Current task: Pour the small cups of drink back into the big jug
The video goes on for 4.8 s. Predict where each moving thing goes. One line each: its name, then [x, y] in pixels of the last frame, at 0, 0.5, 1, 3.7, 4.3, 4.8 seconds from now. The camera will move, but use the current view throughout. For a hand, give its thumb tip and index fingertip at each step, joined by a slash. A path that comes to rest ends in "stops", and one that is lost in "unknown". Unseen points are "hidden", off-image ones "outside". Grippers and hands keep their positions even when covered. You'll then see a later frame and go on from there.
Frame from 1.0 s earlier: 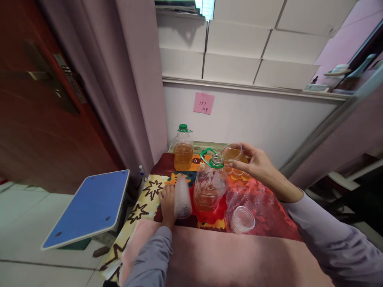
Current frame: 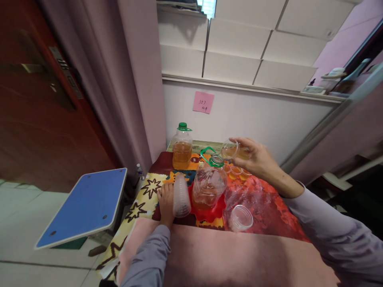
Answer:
small clear plastic cup: [233, 151] [231, 149] [229, 149] [241, 217] stops
small clear plastic cup: [245, 175] [245, 175] [245, 175] [259, 166] [236, 151] [233, 152]
right hand: [232, 157]/[228, 141] [233, 157]/[225, 140] [232, 156]/[221, 138] [254, 168]/[256, 160] [233, 159]/[231, 146] [232, 159]/[229, 142]

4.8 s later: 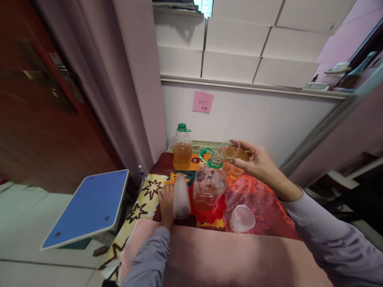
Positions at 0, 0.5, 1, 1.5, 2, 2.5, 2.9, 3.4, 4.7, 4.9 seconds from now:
small clear plastic cup: [232, 152] [232, 150] [230, 148] [226, 149] [227, 148] [254, 206] [243, 214] [243, 217] stops
small clear plastic cup: [236, 172] [236, 172] [236, 172] [236, 172] [236, 172] [236, 172] [236, 172] [236, 172] [236, 152] [232, 153]
right hand: [231, 160]/[228, 142] [234, 158]/[227, 141] [234, 156]/[224, 138] [231, 155]/[219, 137] [230, 155]/[223, 137] [250, 213]/[256, 191] [245, 219]/[248, 202] [247, 180]/[253, 174] [228, 158]/[230, 145] [225, 158]/[226, 144]

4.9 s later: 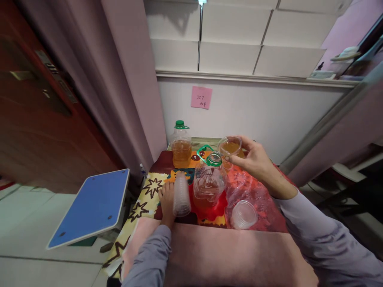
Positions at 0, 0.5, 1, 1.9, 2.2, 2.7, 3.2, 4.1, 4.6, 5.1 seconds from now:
small clear plastic cup: [231, 150] [231, 148] [229, 146] [223, 145] [246, 149] [247, 209] [245, 213] stops
small clear plastic cup: [227, 166] [227, 166] [227, 166] [227, 166] [227, 166] [227, 166] [227, 166] [232, 168] [244, 151] [232, 150]
right hand: [224, 156]/[225, 141] [230, 156]/[224, 137] [231, 155]/[221, 135] [230, 151]/[212, 135] [239, 159]/[244, 136] [248, 215]/[250, 192] [253, 207]/[255, 191] [227, 169]/[233, 166] [240, 153]/[243, 143] [228, 157]/[227, 141]

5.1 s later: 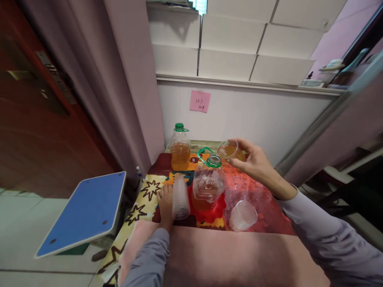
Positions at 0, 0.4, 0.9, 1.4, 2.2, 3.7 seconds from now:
small clear plastic cup: [231, 152] [230, 151] [229, 149] [225, 149] [261, 191] [244, 215]
right hand: [228, 159]/[226, 144] [231, 159]/[226, 142] [234, 156]/[224, 138] [230, 155]/[218, 138] [253, 198]/[258, 173] [248, 162]/[253, 160]

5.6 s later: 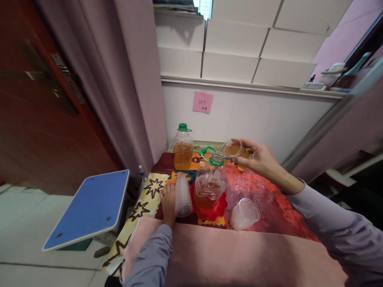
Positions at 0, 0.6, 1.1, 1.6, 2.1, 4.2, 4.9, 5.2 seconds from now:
small clear plastic cup: [235, 151] [234, 148] [230, 147] [225, 148] [270, 182] [246, 212] stops
small clear plastic cup: [241, 167] [241, 167] [241, 167] [241, 167] [241, 167] [251, 144] [233, 149] [233, 148]
right hand: [232, 159]/[230, 142] [235, 155]/[228, 138] [235, 153]/[224, 136] [233, 151]/[216, 137] [259, 188]/[272, 162] [245, 144]/[248, 137] [226, 158]/[227, 142] [229, 157]/[227, 140]

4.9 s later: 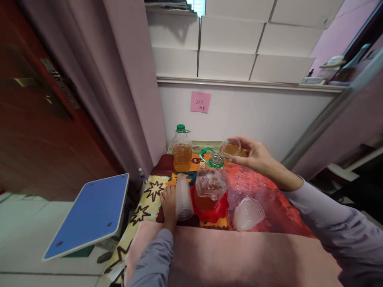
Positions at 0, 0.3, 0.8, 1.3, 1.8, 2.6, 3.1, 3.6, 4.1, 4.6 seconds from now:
small clear plastic cup: [233, 150] [233, 149] [233, 147] [230, 146] [227, 148] [266, 192] [252, 206] [249, 209] stops
small clear plastic cup: [226, 161] [226, 161] [226, 161] [226, 161] [226, 161] [226, 161] [226, 161] [226, 161] [222, 153] [233, 133]
right hand: [226, 159]/[226, 142] [229, 158]/[226, 140] [231, 155]/[226, 137] [233, 154]/[222, 135] [231, 153]/[216, 138] [258, 199]/[265, 175] [250, 208]/[252, 190] [248, 169]/[252, 163] [218, 155]/[222, 151] [227, 135]/[230, 128]

